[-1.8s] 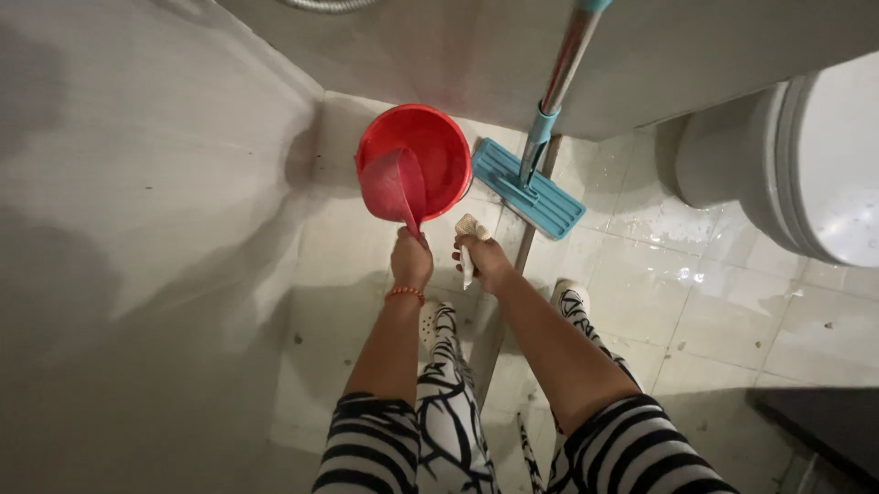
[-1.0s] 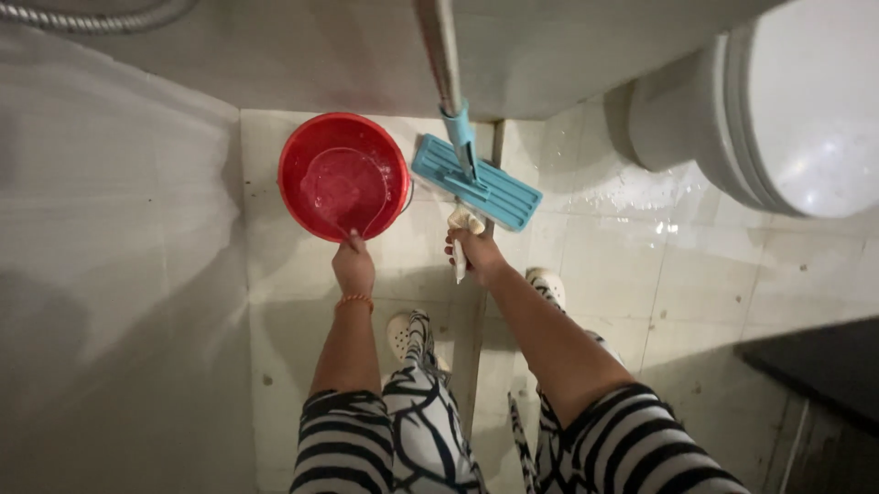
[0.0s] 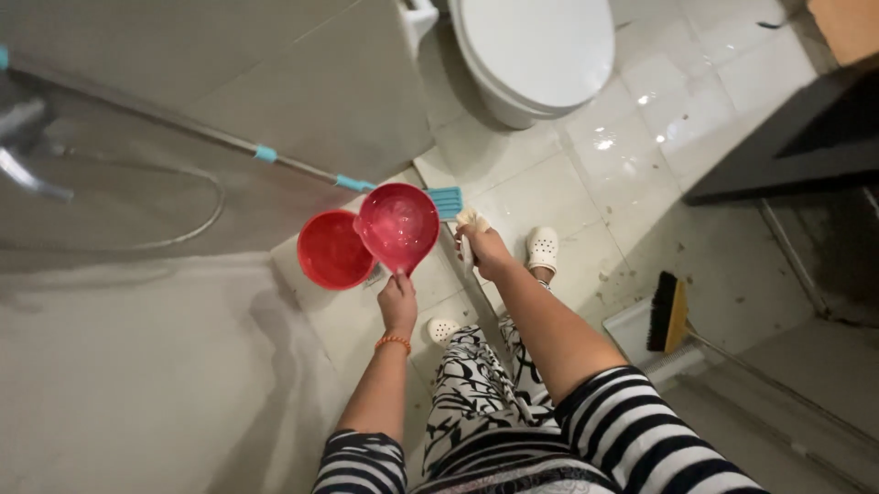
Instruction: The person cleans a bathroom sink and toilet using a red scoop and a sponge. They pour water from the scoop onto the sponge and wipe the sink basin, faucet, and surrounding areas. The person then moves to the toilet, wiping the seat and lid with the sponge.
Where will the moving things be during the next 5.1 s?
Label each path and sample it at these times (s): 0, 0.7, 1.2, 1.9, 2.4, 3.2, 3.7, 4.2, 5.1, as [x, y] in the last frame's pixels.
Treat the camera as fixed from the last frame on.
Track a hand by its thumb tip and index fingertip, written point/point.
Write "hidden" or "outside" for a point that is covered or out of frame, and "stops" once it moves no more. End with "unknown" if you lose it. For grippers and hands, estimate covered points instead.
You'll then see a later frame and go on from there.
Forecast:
red plastic scoop: [398, 226] [564, 113] [666, 49] [593, 22] [531, 59] [549, 39] [537, 46] [497, 70] [494, 49]
pale yellow sponge: [468, 232] [619, 128] [691, 93] [646, 45] [570, 93] [578, 66] [585, 47] outside outside
left hand: [401, 270]/[411, 286] [553, 163]/[552, 184] [645, 101]/[633, 131] [576, 54]/[575, 84] [517, 81]/[514, 109] [540, 58]/[534, 76] [530, 65]/[529, 85] [496, 89]/[500, 108] [492, 68]/[498, 83]
right hand: [461, 227]/[458, 229] [601, 128]/[599, 121] [685, 84]/[681, 73] [636, 37]/[631, 24] [575, 84]/[566, 91] [568, 85]/[563, 73] [574, 63]/[573, 31] [562, 7]/outside outside

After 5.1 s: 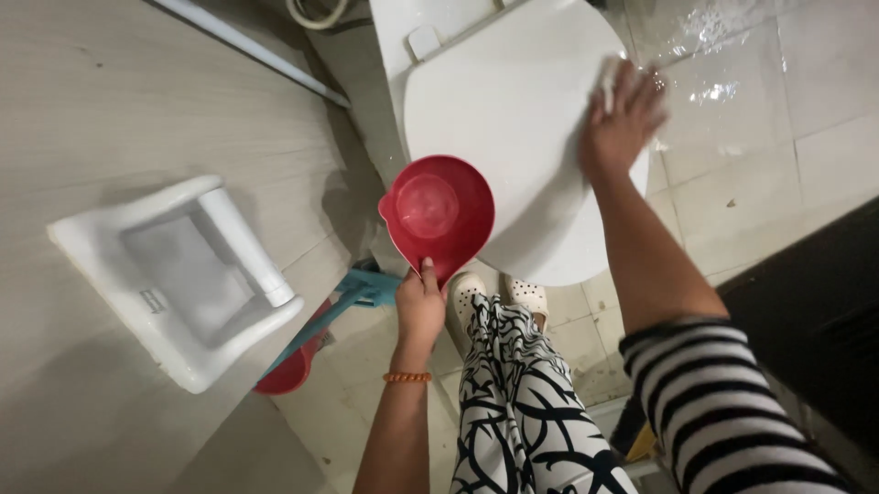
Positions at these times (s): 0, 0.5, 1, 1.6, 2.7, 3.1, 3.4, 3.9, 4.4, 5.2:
red plastic scoop: [438, 214] [411, 232] [427, 253] [470, 250] [403, 284] [402, 286] [405, 280] [411, 255] [415, 251] [429, 273]
pale yellow sponge: [614, 82] [448, 66] [534, 211] [548, 220] [513, 211] [500, 208] [519, 205] hidden hidden hidden
left hand: [428, 259]/[440, 270] [404, 277]/[411, 279] [420, 299]/[431, 319] [457, 294]/[468, 306] [394, 329]/[409, 335] [394, 331]/[411, 337] [396, 323]/[414, 330] [399, 299]/[411, 307] [401, 292]/[414, 308] [415, 316]/[425, 329]
right hand: [592, 92]/[623, 57] [435, 106]/[420, 59] [509, 251]/[491, 235] [508, 263]/[508, 221] [443, 257]/[435, 231] [508, 224]/[491, 210] [489, 265]/[484, 224] [423, 213]/[443, 155] [599, 74]/[636, 41] [519, 199]/[547, 168]

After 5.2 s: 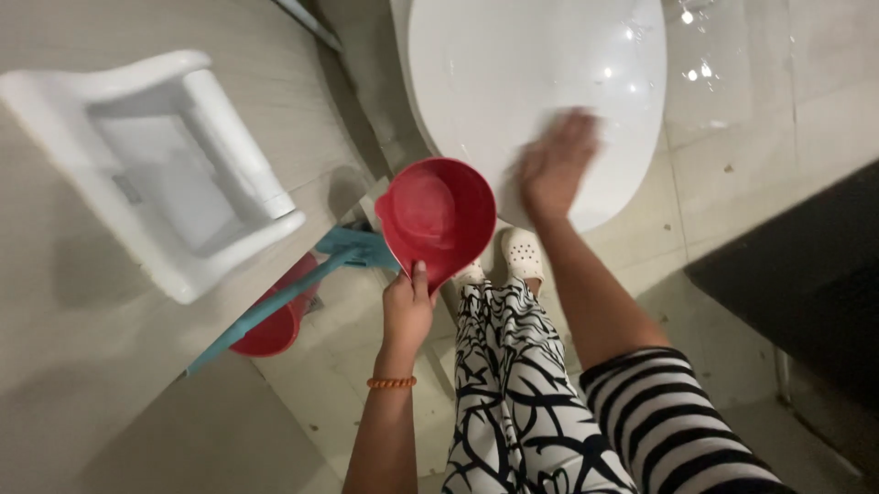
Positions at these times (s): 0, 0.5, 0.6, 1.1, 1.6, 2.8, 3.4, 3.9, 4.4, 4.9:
red plastic scoop: [437, 217] [452, 228] [456, 230] [483, 220] [463, 184] outside outside outside [369, 10] [398, 104]
pale yellow sponge: hidden [586, 197] [652, 208] [754, 185] [592, 132] hidden hidden hidden hidden [644, 44]
left hand: [422, 262]/[431, 277] [435, 276]/[443, 284] [439, 278]/[451, 289] [473, 277]/[475, 297] [448, 241]/[451, 264] [426, 53]/[419, 78] [413, 59]/[416, 88] outside/[416, 23] [392, 83]/[407, 108] [406, 168]/[417, 184]
right hand: [532, 143]/[564, 109] [581, 210]/[591, 178] [651, 208]/[678, 180] [786, 170]/[796, 147] [593, 147]/[585, 108] outside outside outside [448, 48]/outside [601, 78]/[647, 40]

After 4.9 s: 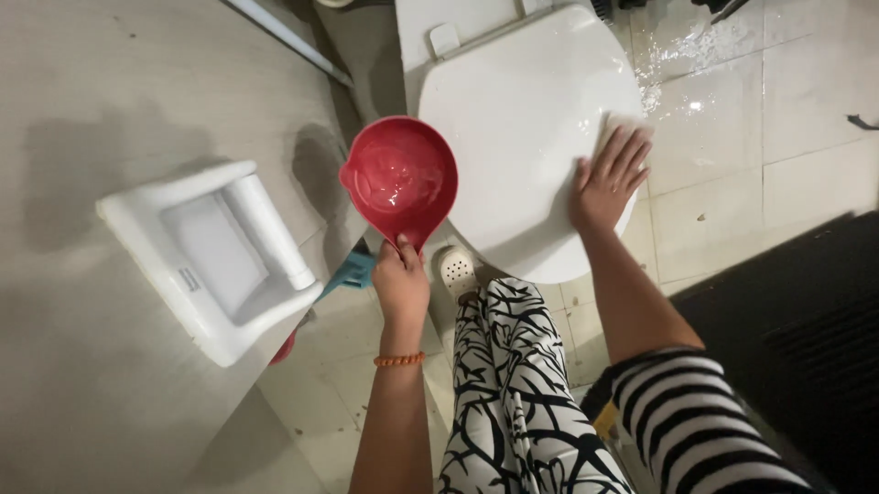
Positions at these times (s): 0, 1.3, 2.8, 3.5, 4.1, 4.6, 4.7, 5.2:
red plastic scoop: [400, 178] [473, 276] [542, 255] [561, 366] [475, 371] [481, 393] [484, 409] [450, 420]
pale yellow sponge: [618, 133] [589, 271] [619, 254] [572, 286] [563, 292] [669, 216] [710, 195] outside
left hand: [404, 235]/[413, 246] [467, 329]/[469, 336] [523, 309]/[518, 314] [568, 442]/[526, 433] [478, 436]/[503, 446] [502, 446]/[530, 453] [499, 461]/[527, 466] [479, 469]/[503, 477]
right hand: [581, 156]/[620, 129] [590, 282]/[591, 279] [628, 250]/[622, 247] [580, 272]/[591, 248] [579, 242]/[544, 241] [756, 154]/[691, 173] [820, 121]/[755, 131] outside

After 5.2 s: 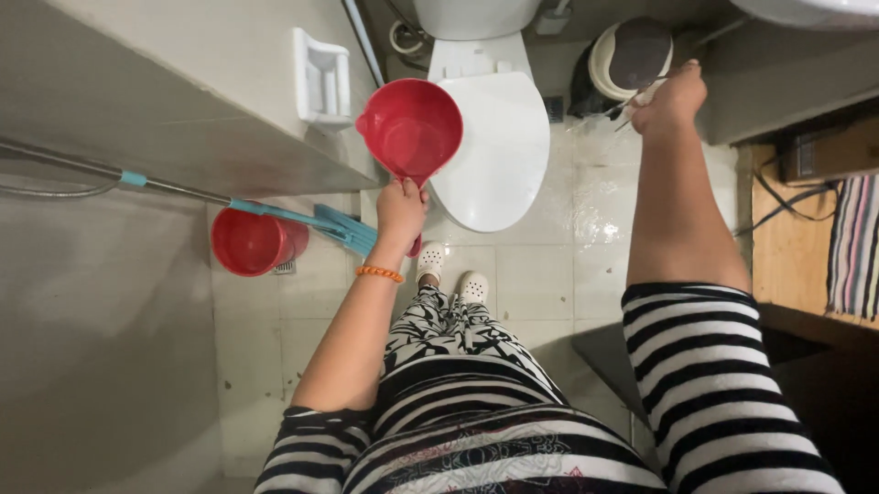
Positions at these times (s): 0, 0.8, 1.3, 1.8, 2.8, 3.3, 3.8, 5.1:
red plastic scoop: [409, 129] [503, 110] [517, 110] [528, 117] outside [545, 29] outside [639, 65]
pale yellow sponge: [648, 95] [534, 173] hidden hidden outside outside outside [472, 14]
left hand: [412, 177]/[421, 194] [500, 170]/[503, 174] [515, 170]/[514, 172] [525, 157]/[516, 194] outside outside outside [475, 1]/outside
right hand: [692, 59]/[666, 59] [549, 179]/[567, 156] [534, 190]/[517, 184] [540, 165]/[506, 182] outside [554, 48]/[562, 71] outside [651, 83]/[644, 97]

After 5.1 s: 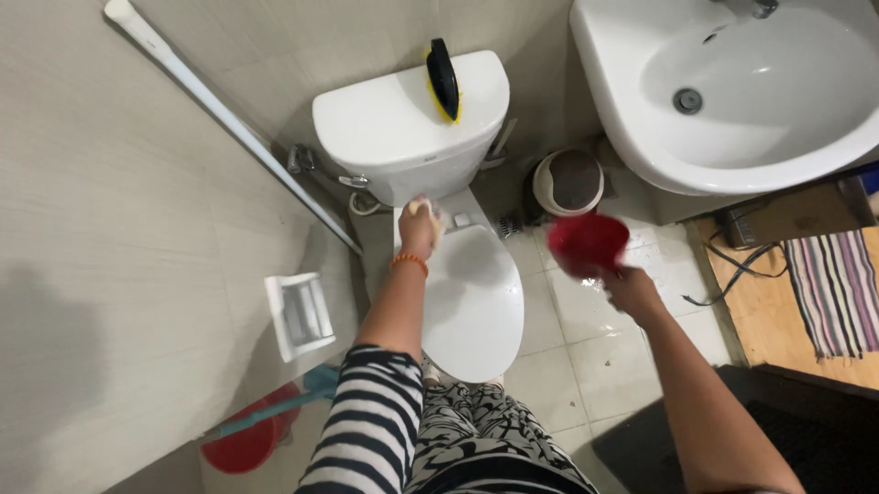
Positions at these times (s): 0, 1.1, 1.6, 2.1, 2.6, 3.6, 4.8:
red plastic scoop: [588, 244] [605, 294] [657, 379] [645, 411] [634, 405] [656, 279] [579, 178]
pale yellow sponge: [426, 213] [401, 273] [410, 292] [417, 308] [424, 323] [575, 282] [518, 199]
left hand: [426, 203]/[427, 197] [379, 252]/[413, 270] [345, 262]/[359, 293] [346, 291]/[357, 307] [433, 308]/[422, 303] [577, 268]/[571, 265] [524, 182]/[508, 187]
right hand: [604, 262]/[601, 269] [612, 324]/[616, 325] [656, 405]/[656, 410] [636, 445]/[640, 444] [619, 443]/[617, 440] [671, 334]/[667, 322] [600, 219]/[592, 216]

